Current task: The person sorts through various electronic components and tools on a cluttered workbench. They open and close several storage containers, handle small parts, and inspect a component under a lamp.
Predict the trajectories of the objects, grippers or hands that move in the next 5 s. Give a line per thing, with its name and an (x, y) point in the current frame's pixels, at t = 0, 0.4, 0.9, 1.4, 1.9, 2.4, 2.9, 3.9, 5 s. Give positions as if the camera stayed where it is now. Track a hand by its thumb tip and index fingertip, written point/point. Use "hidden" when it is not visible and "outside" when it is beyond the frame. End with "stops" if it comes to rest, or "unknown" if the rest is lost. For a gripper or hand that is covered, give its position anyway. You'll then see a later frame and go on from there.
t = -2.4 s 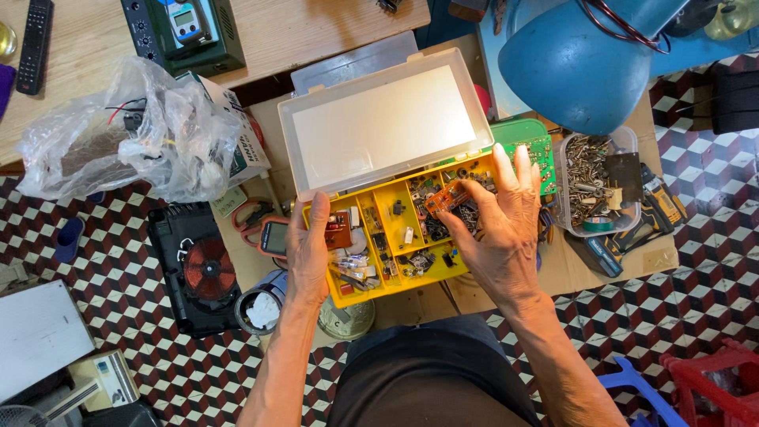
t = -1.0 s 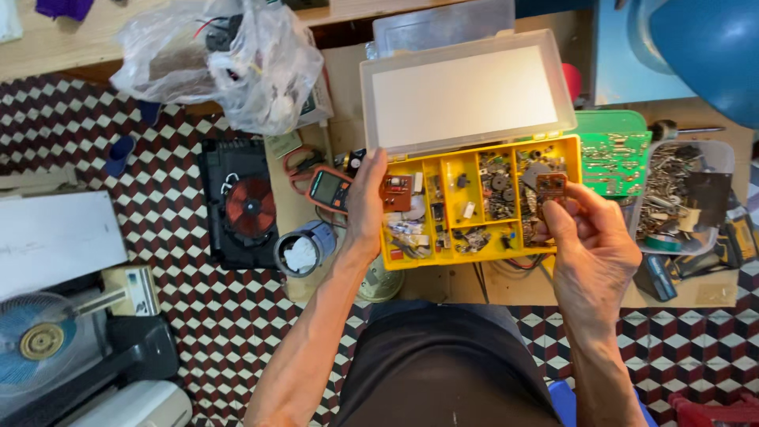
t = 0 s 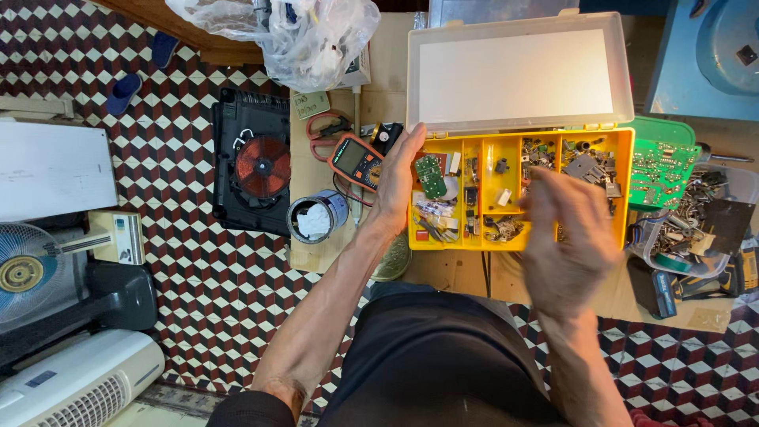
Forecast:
yellow compartment box with clear lid: (519, 190) (527, 195) (476, 202) (445, 158) (465, 58) (455, 43) (491, 37) stops
left hand: (413, 132)/(431, 130) (415, 131)/(429, 124) (392, 164)/(404, 129) (380, 175)/(357, 112) (396, 86)/(405, 72) (416, 45)/(387, 23) outside outside outside
right hand: (536, 185)/(535, 170) (667, 218)/(635, 195) (611, 211)/(582, 197) (560, 195)/(525, 168) (548, 172)/(581, 140) (504, 307)/(506, 297) outside outside outside

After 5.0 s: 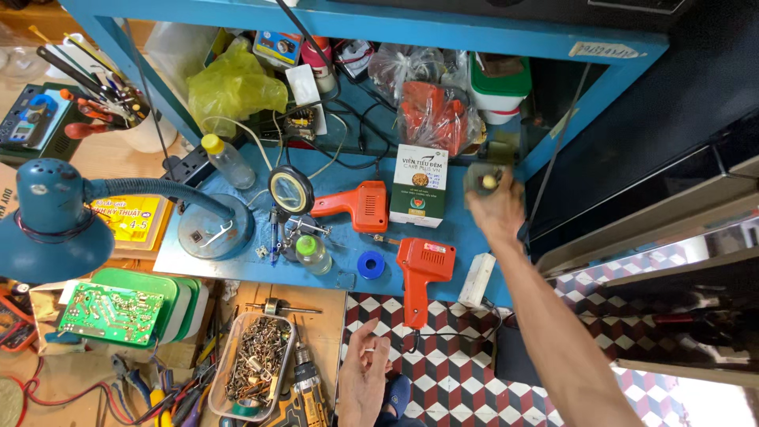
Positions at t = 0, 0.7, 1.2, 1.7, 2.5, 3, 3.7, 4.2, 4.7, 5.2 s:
small translucent tub of parts with a cream knob: (486, 183) (487, 201) (487, 201) (487, 201) (487, 201) (487, 201) (487, 201) (487, 201) hidden hidden
small clear hinged box with colorful label: (277, 45) (277, 45) (277, 45) (277, 45) (277, 45) (274, 64) (358, 82) outside outside outside
left hand: (385, 340)/(376, 325) (375, 324)/(379, 316) (422, 292)/(423, 284) (420, 283)/(419, 276) (262, 286)/(293, 264) (252, 281)/(271, 274) (274, 288)/(288, 276) outside outside outside
right hand: (466, 196)/(509, 166) (529, 163)/(525, 156) (474, 133)/(494, 102) (452, 139)/(449, 111) (335, 55)/(331, 61) (278, 84)/(279, 55) (354, 105)/(371, 41) outside outside outside

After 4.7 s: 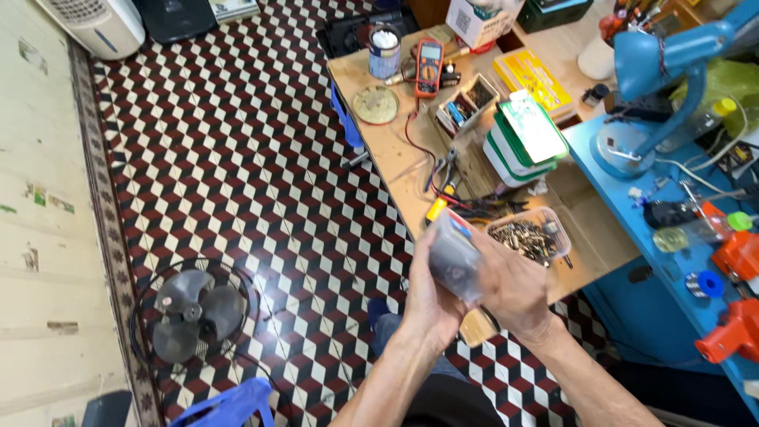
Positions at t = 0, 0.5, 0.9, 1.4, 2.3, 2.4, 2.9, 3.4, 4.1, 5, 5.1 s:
small clear hinged box with colorful label: (457, 256) (391, 132) (413, 69) outside (536, 16) (536, 4) stops
white rectangular card: hidden (412, 220) (412, 220) (412, 220) (412, 220) (412, 220) (514, 69) (511, 78) (529, 32) (495, 37) (495, 37)
left hand: (429, 231)/(462, 231) (370, 118)/(405, 129) (405, 33)/(426, 55) outside/(468, 17) (541, 10)/(540, 22) (534, 10)/(536, 7) (508, 47)/(523, 43) (505, 53)/(526, 52) (519, 14)/(528, 6) (511, 52)/(517, 49) (511, 53)/(514, 52)
right hand: (477, 251)/(481, 232) (468, 91)/(470, 98) (467, 85)/(459, 86) (514, 23)/(508, 35) (511, 64)/(508, 73) (512, 59)/(511, 68) (502, 56)/(501, 64) (498, 45)/(495, 55) stops

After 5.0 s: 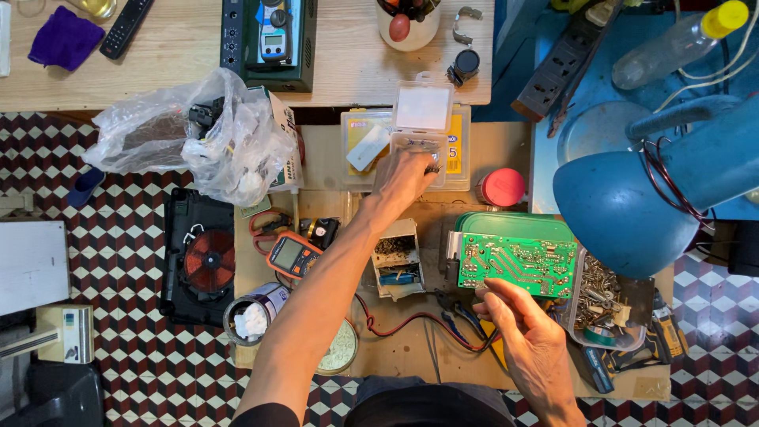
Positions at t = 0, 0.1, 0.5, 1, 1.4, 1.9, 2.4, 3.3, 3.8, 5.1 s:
bunch of small black electronic components: (432, 168) (428, 167) (402, 169) (402, 274) (413, 277) (420, 275) (418, 276) hidden hidden (533, 313)
small clear bag of components: (424, 148) (424, 148) (424, 148) (424, 148) (424, 148) (428, 149) (429, 151) (405, 207) (403, 235) (526, 292)
left hand: (434, 174)/(431, 162) (432, 173)/(429, 162) (405, 177)/(396, 172) (409, 167)/(406, 158) (417, 151)/(411, 138) (413, 148)/(413, 137) (409, 150)/(409, 148) (381, 209)/(381, 205) (399, 243)/(396, 227) (498, 273)/(503, 247)
right hand: (493, 303)/(489, 284) (496, 302)/(490, 284) (479, 231)/(457, 221) (400, 244)/(384, 246) (407, 248)/(392, 249) (414, 245)/(400, 248) (412, 244)/(399, 250) (432, 212)/(418, 203) (429, 237)/(419, 222) (544, 274)/(537, 246)

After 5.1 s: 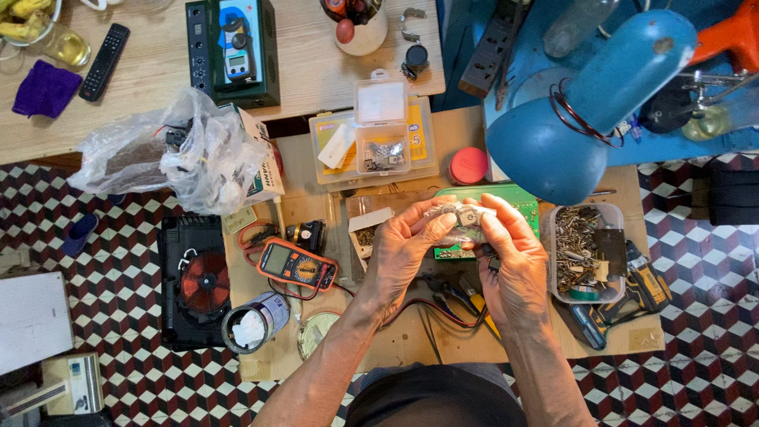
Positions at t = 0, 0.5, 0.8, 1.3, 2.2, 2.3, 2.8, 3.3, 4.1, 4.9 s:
bunch of small black electronic components: (490, 257) (518, 256) (520, 254) (523, 254) (525, 255) (524, 255) (517, 257) (509, 260) (495, 258) (407, 220)
small clear bag of components: (460, 222) (488, 214) (493, 212) (497, 213) (497, 210) (498, 211) (490, 216) (481, 201) (458, 211) (300, 199)
left hand: (447, 220)/(454, 201) (473, 216)/(476, 187) (474, 215)/(477, 191) (475, 212)/(479, 200) (471, 207)/(483, 204) (470, 207)/(484, 203) (471, 204)/(483, 200) (472, 215)/(467, 195) (423, 210)/(420, 180) (300, 195)/(311, 186)
right hand: (492, 219)/(486, 196) (519, 218)/(512, 203) (522, 215)/(517, 200) (529, 215)/(522, 205) (535, 215)/(526, 208) (535, 215)/(525, 208) (525, 216)/(515, 210) (521, 212)/(499, 210) (501, 219)/(487, 201) (397, 191)/(380, 194)

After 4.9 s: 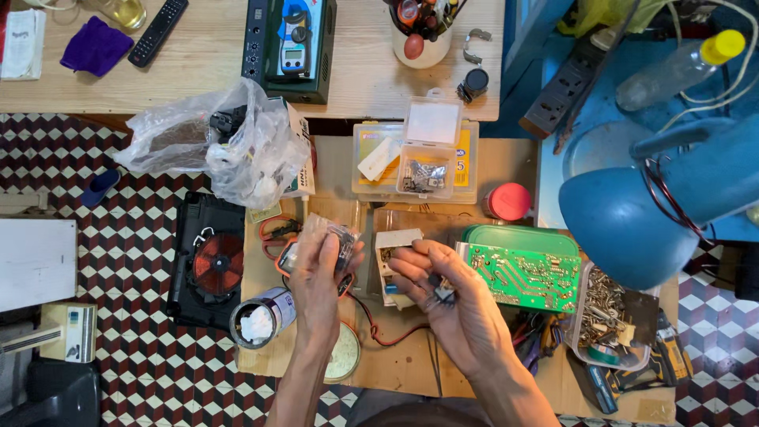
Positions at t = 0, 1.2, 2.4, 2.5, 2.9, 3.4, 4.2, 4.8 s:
bunch of small black electronic components: (445, 292) hidden (454, 208) (453, 172) hidden hidden hidden hidden
small clear bag of components: (328, 243) (457, 227) (373, 214) (358, 208) (340, 206) (437, 236) (563, 288) (569, 280)
left hand: (329, 240)/(341, 229) (414, 168)/(422, 165) (374, 221)/(385, 218) (358, 217)/(370, 218) (338, 211)/(352, 212) (422, 266)/(441, 245) (515, 285)/(516, 267) (528, 280)/(528, 253)
right hand: (439, 259)/(418, 256) (490, 243)/(484, 238) (428, 196)/(427, 199) (430, 164)/(436, 166) (410, 143)/(413, 141) (456, 238)/(465, 217) (616, 313)/(620, 307) (625, 298)/(626, 284)

